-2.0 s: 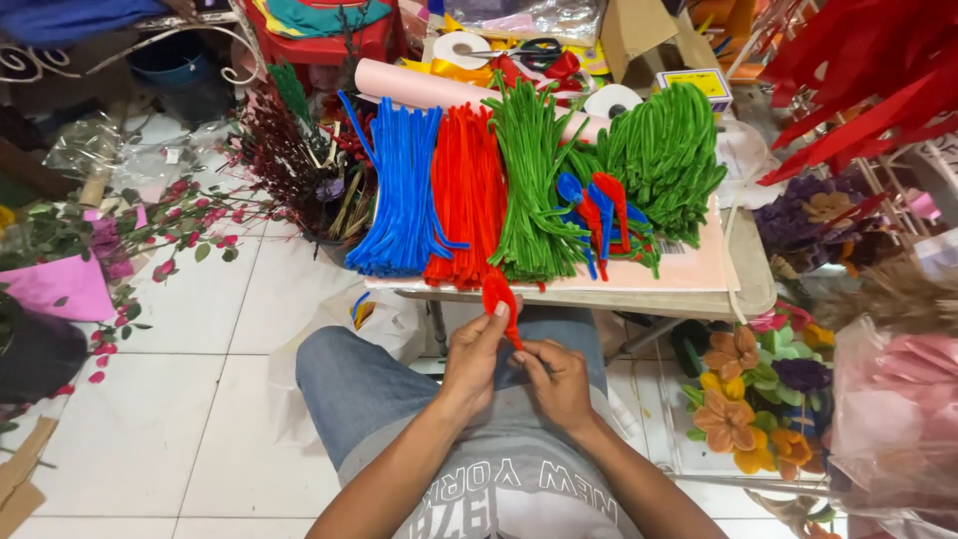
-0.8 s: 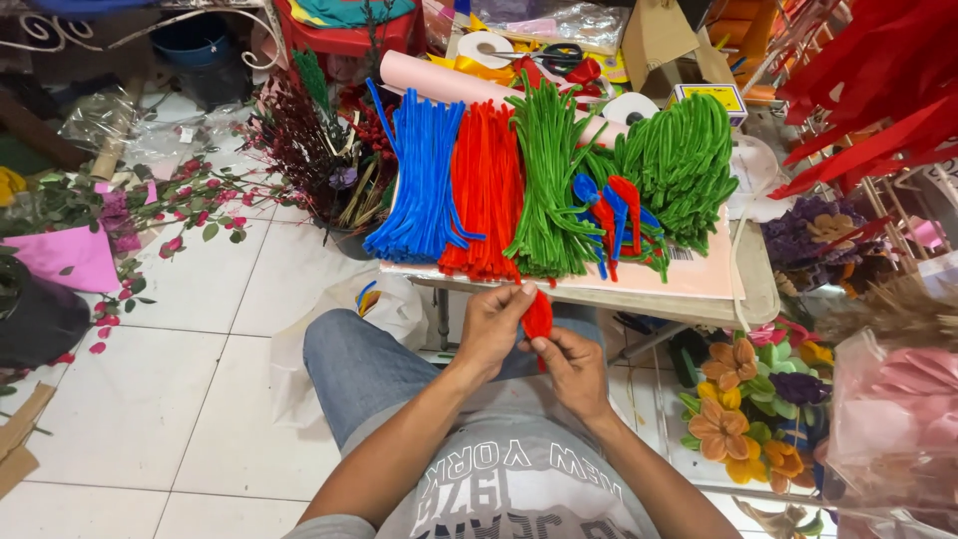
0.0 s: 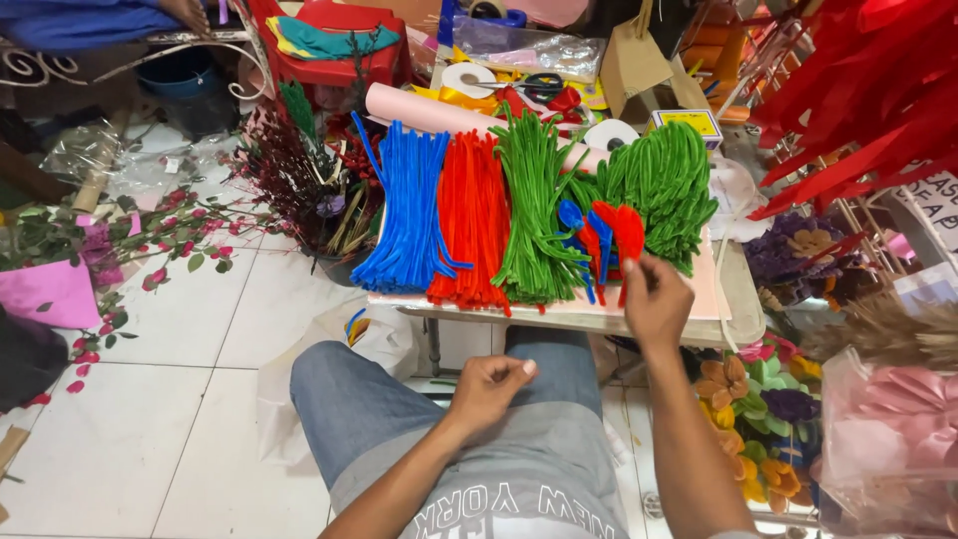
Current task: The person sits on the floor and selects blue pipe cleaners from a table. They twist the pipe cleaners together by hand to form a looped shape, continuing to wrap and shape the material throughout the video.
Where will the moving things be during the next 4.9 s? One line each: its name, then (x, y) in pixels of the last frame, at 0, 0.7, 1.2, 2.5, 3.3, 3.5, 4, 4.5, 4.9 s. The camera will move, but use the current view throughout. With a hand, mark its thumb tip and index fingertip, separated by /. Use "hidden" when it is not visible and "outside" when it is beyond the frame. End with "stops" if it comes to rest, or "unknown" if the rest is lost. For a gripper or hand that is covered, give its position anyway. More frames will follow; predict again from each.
red pipe cleaner petal: (629, 235) (613, 223) stops
blue pipe cleaner: hidden hidden hidden (460, 160) (448, 162) (438, 164) (498, 274) (480, 249) (540, 356)
blue pipe cleaner: hidden hidden hidden (463, 160) (451, 163) (441, 165) (501, 274) (483, 249) (542, 358)
blue pipe cleaner: hidden hidden hidden hidden hidden (469, 197) (496, 209) (494, 229) (494, 229)
left hand: (533, 367)/(534, 376) (480, 274)/(478, 273) (438, 218)/(428, 216) (456, 181)/(455, 178) (451, 192)/(439, 190) (455, 176)/(458, 177) (494, 287)/(494, 280) (482, 259)/(494, 261) (527, 374)/(531, 386)
right hand: (628, 264)/(634, 263) (561, 349)/(557, 345) (541, 383)/(534, 377) (534, 390)/(526, 385) (535, 390)/(528, 387) (535, 389)/(528, 386) (532, 367)/(521, 356) (535, 375)/(523, 366) (550, 348)/(533, 352)

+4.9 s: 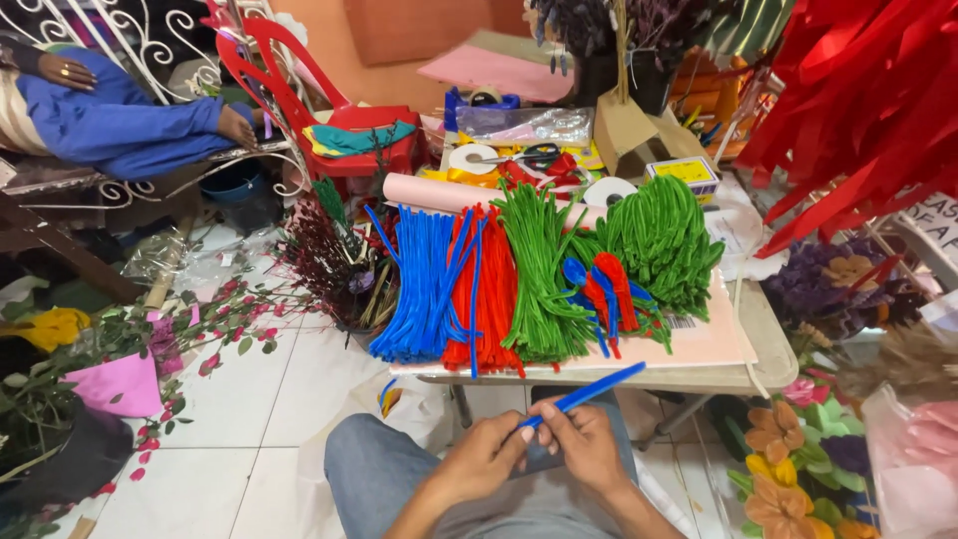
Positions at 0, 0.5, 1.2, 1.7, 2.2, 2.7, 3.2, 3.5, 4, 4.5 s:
blue pipe cleaner: (536, 419) (541, 412) (505, 421) (520, 390) (523, 401) (524, 408) (540, 399) (536, 402) (531, 398) (515, 410)
blue pipe cleaner: (539, 421) (544, 412) (510, 421) (524, 390) (526, 400) (527, 408) (544, 399) (540, 402) (535, 398) (519, 409)
left hand: (521, 438)/(527, 450) (529, 435)/(535, 435) (501, 429)/(508, 421) (499, 399)/(511, 406) (492, 377)/(509, 378) (514, 388)/(529, 386) (528, 452)/(532, 452) (527, 449)/(530, 458) (528, 457)/(531, 458) (492, 419)/(488, 409)
right hand: (548, 411)/(532, 414) (556, 384)/(546, 389) (555, 422)/(556, 376) (547, 396)/(534, 391) (511, 417)/(504, 440) (506, 441)/(512, 463) (528, 417)/(526, 432) (531, 414)/(530, 434) (526, 419)/(525, 443) (532, 435)/(531, 458)

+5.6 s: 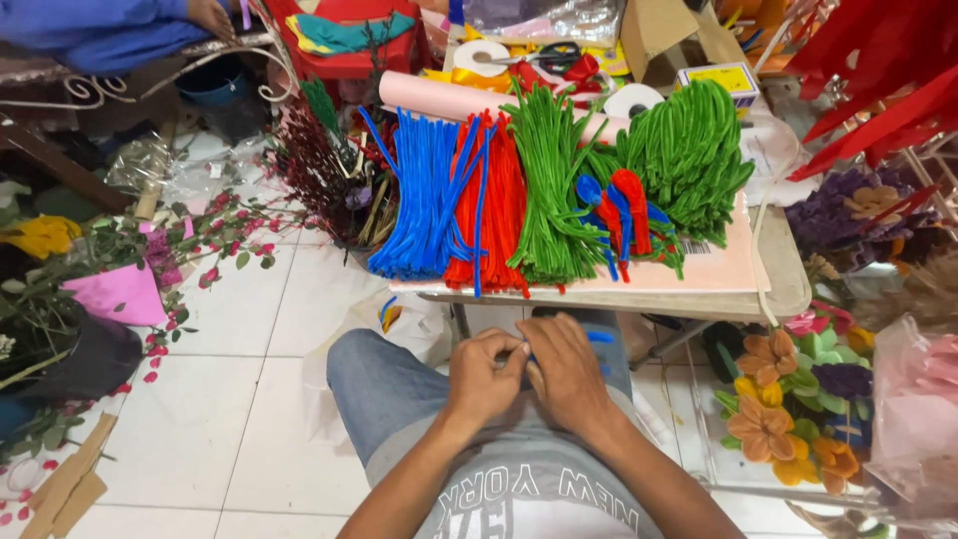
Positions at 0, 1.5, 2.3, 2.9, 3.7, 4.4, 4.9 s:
blue pipe cleaner: (596, 337) (532, 370) (516, 331) (526, 367) (520, 368) (518, 372) (537, 366)
blue pipe cleaner: (602, 338) (535, 370) (521, 331) (532, 367) (543, 357) (572, 354) (568, 367)
left hand: (525, 351)/(529, 357) (519, 341)/(498, 368) (496, 293)/(503, 300) (528, 332)/(524, 318) (519, 324)/(516, 304) (520, 335)/(524, 315) (537, 337)/(533, 318)
right hand: (518, 358)/(517, 319) (543, 375)/(552, 410) (535, 362)/(521, 375) (528, 352)/(530, 347) (530, 355)/(534, 340) (571, 324)/(572, 323) (546, 343)/(546, 351)

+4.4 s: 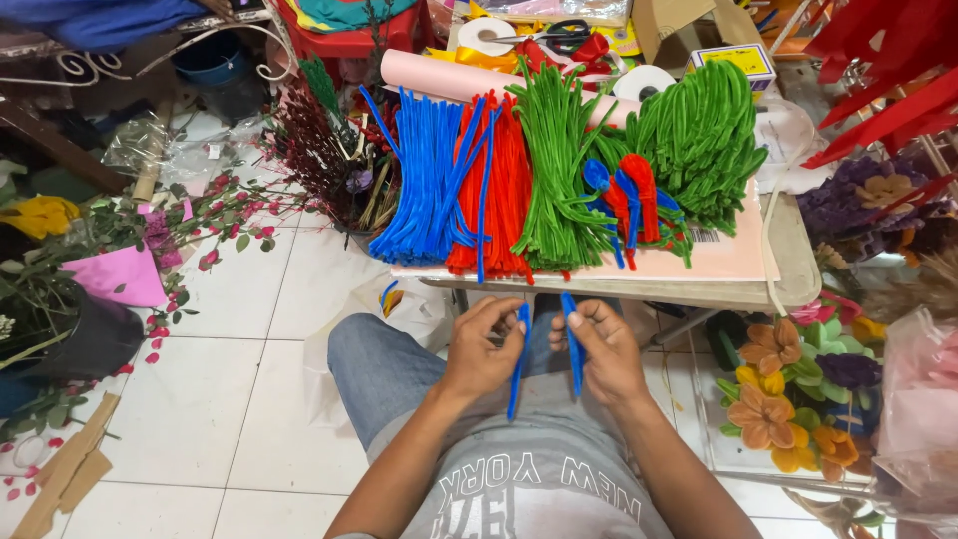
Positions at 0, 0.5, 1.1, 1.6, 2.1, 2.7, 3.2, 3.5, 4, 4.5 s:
blue pipe cleaner: (518, 362) (538, 356) (551, 342) (544, 344) (544, 353) (552, 354) (538, 329) (541, 338) (533, 329) (529, 343)
blue pipe cleaner: (573, 344) (569, 358) (584, 346) (573, 350) (582, 351) (597, 349) (586, 333) (564, 367) (555, 350) (553, 353)
left hand: (521, 325)/(524, 305) (538, 327)/(534, 308) (535, 339)/(542, 336) (540, 344)/(550, 346) (536, 349)/(544, 356) (529, 353)/(532, 358) (520, 344)/(527, 346) (536, 351)/(543, 356) (528, 346)/(533, 357) (524, 351)/(521, 345)
right hand: (573, 314)/(573, 313) (547, 333)/(547, 340) (565, 319)/(560, 323) (552, 322)/(549, 326) (553, 343)/(550, 341) (570, 353)/(564, 340) (554, 332)/(550, 339) (549, 318)/(545, 317) (528, 326)/(523, 336) (530, 358)/(531, 360)

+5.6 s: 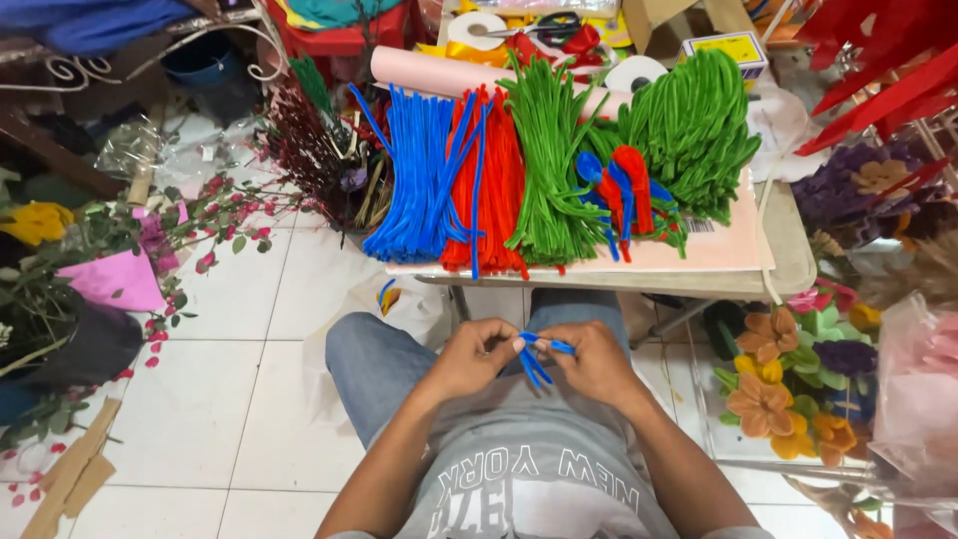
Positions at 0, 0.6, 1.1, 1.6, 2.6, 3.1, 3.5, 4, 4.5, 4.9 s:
blue pipe cleaner: (530, 359) (521, 358) (532, 357) (525, 356) (530, 353) (520, 351) (522, 349) (518, 347) (523, 325) (525, 343)
blue pipe cleaner: (560, 346) (554, 347) (560, 345) (543, 347) (546, 351) (542, 354) (540, 350) (535, 343) (530, 343) (543, 352)
left hand: (516, 345)/(518, 348) (520, 342)/(523, 338) (522, 344)/(523, 345) (521, 333)/(520, 339) (520, 334)/(525, 331) (517, 332)/(519, 326) (511, 329)/(514, 331) (514, 319)/(517, 321) (518, 318)/(520, 318) (526, 335)/(522, 342)
right hand: (544, 347)/(535, 346) (547, 349)/(536, 348) (541, 345)/(532, 348) (530, 339)/(522, 326) (527, 325)/(526, 324) (524, 328)/(522, 328) (523, 325)/(517, 324) (524, 330)/(519, 321) (526, 336)/(519, 314) (539, 343)/(524, 345)

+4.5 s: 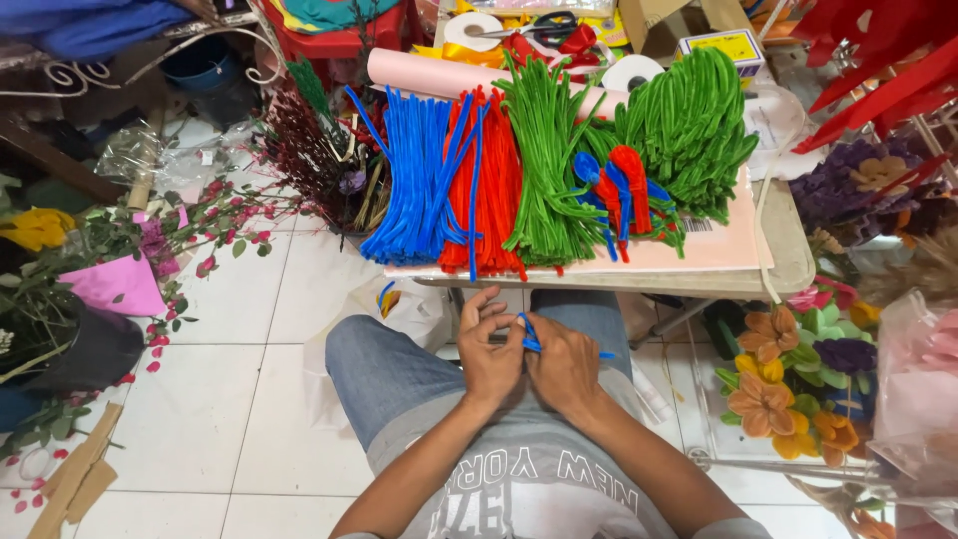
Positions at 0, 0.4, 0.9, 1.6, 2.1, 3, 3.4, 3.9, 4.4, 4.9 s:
blue pipe cleaner: (527, 328) (529, 346) (509, 335) (480, 319) (518, 357) (520, 360) (513, 362) (519, 362) (513, 353) (508, 345)
blue pipe cleaner: (534, 346) (547, 355) (577, 369) (569, 366) (556, 329) (548, 367) (549, 369) (554, 349) (536, 351) (525, 348)
left hand: (522, 321)/(524, 321) (529, 338)/(526, 345) (551, 367)/(531, 379) (487, 318)/(502, 300) (546, 355)/(552, 356) (548, 358)/(557, 368) (545, 364)/(553, 371) (528, 355)/(534, 352) (515, 359)/(524, 357) (513, 354)/(518, 362)
right hand: (530, 339)/(523, 317) (543, 346)/(528, 348) (557, 379)/(549, 379) (586, 318)/(546, 308) (552, 337)/(544, 320) (550, 335)/(543, 339) (557, 353)/(550, 354) (577, 353)/(566, 326) (540, 353)/(541, 352) (529, 349)/(530, 349)

